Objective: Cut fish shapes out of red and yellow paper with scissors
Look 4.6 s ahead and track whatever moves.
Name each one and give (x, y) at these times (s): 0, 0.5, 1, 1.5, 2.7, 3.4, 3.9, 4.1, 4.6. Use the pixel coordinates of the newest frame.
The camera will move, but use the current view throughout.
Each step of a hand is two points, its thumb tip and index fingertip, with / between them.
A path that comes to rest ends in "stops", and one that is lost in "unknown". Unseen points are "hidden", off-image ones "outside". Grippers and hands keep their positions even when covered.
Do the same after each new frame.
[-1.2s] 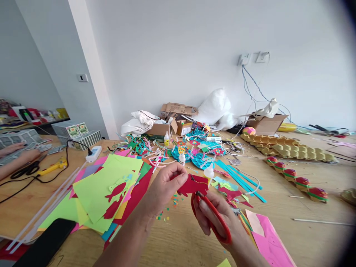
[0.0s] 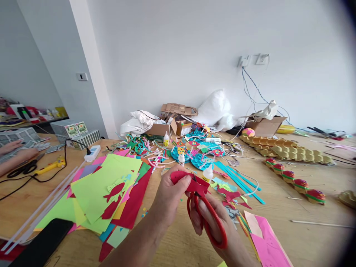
red paper fish: (192, 183) (193, 184) (193, 184) (190, 184) (186, 187) (183, 188) (183, 185) stops
left hand: (192, 176)/(191, 180) (193, 177)/(191, 181) (192, 177)/(191, 182) (190, 177)/(189, 180) (187, 180)/(186, 183) (186, 181)/(185, 184) (185, 178)/(184, 182) stops

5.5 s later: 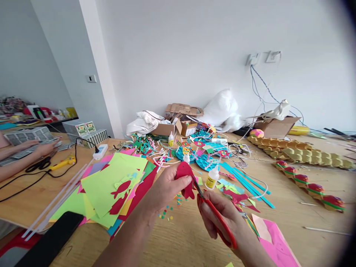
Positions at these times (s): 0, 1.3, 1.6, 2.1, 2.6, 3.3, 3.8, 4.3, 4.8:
red paper fish: (187, 183) (187, 184) (186, 184) (186, 184) (187, 184) (187, 185) (190, 184) (194, 186) (194, 186)
right hand: (200, 201)/(203, 215) (201, 201)/(205, 215) (200, 200)/(204, 215) (199, 202)/(203, 216) (196, 203)/(204, 215) (197, 202)/(204, 215) (196, 198)/(201, 213) (198, 197)/(197, 209) (198, 198)/(198, 209)

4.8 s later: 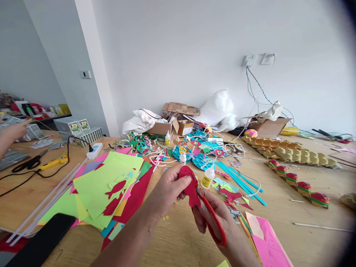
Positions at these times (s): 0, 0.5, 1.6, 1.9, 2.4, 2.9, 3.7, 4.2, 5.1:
red paper fish: (190, 186) (191, 187) (192, 189) (191, 188) (192, 190) (191, 191) (192, 192) (190, 193) (188, 195)
left hand: (191, 177)/(191, 181) (191, 177)/(191, 182) (191, 177)/(190, 184) (191, 174)/(189, 183) (193, 176)/(190, 185) (193, 176)/(189, 185) (193, 177)/(190, 186) (191, 176)/(188, 187) (191, 179)/(188, 189)

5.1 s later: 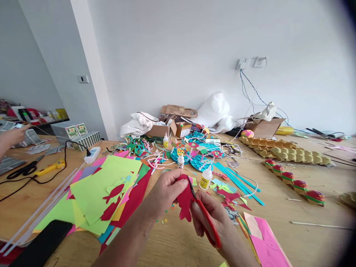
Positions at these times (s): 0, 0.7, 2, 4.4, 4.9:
red-handled scissors: (202, 208) (201, 209) outside hidden outside
red paper fish: (185, 197) (183, 199) (171, 219) (116, 189) (116, 195)
left hand: (187, 180)/(184, 190) (187, 182)/(185, 190) (172, 213)/(175, 207) (121, 180)/(121, 175) (165, 234)/(172, 236)
right hand: (188, 197)/(191, 211) (188, 198)/(188, 212) outside unknown

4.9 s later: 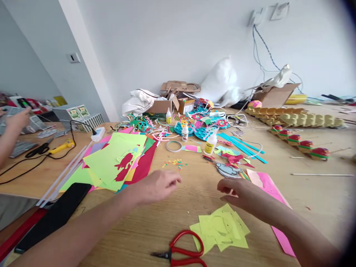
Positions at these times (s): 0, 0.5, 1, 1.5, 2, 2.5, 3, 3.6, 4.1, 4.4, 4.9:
red-handled scissors: (178, 252) (178, 252) (178, 252) (178, 252) (178, 252) (177, 254) (198, 223) (227, 141) (219, 145) (223, 146) (214, 171)
yellow paper piece with fish outline: hidden (216, 226) (216, 216) (217, 206) (209, 200) (195, 167) (183, 153) (197, 144) (187, 144) (185, 144) (177, 142)
stack of yellow paper pieces: (221, 229) (221, 229) (233, 234) (227, 231) stops
left hand: (174, 185)/(180, 187) (198, 220)/(197, 224) (190, 203)/(197, 208) (197, 197)/(200, 193) (199, 190)/(196, 191) (186, 160)/(181, 160) (175, 149)/(171, 151) (186, 137)/(180, 139) (202, 148)/(200, 147) (199, 149)/(197, 151) (192, 143)/(190, 150)
right hand: (225, 194)/(220, 196) (225, 228)/(214, 216) (228, 211)/(224, 215) (226, 202)/(224, 207) (229, 210)/(225, 215) (191, 261)/(189, 255) (211, 228)/(211, 231) (210, 138)/(214, 142) (202, 142)/(208, 148) (202, 142)/(207, 146) (202, 159)/(203, 175)

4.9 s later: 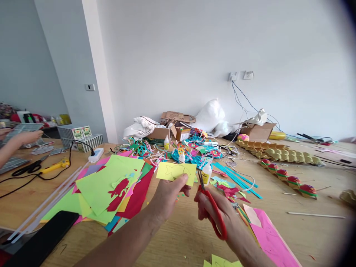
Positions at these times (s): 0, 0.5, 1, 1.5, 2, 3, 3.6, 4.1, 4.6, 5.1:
red-handled scissors: (209, 204) (211, 217) stops
yellow paper piece with fish outline: (176, 172) (182, 179) (185, 181) (184, 180) (183, 179) (184, 180) (186, 182) stops
left hand: (189, 175)/(187, 181) (195, 182)/(196, 190) (197, 185)/(199, 191) (196, 184)/(199, 190) (196, 184)/(198, 192) (197, 185)/(199, 191) (200, 187)/(203, 199) (200, 187)/(201, 197) (199, 187)/(201, 197) (199, 188)/(204, 195)
right hand: (198, 191)/(200, 208) (198, 203)/(200, 225) (199, 204)/(201, 224) (197, 205)/(199, 223) (199, 204)/(198, 223) (197, 207)/(202, 224) (198, 204)/(201, 223) (200, 205)/(201, 224) stops

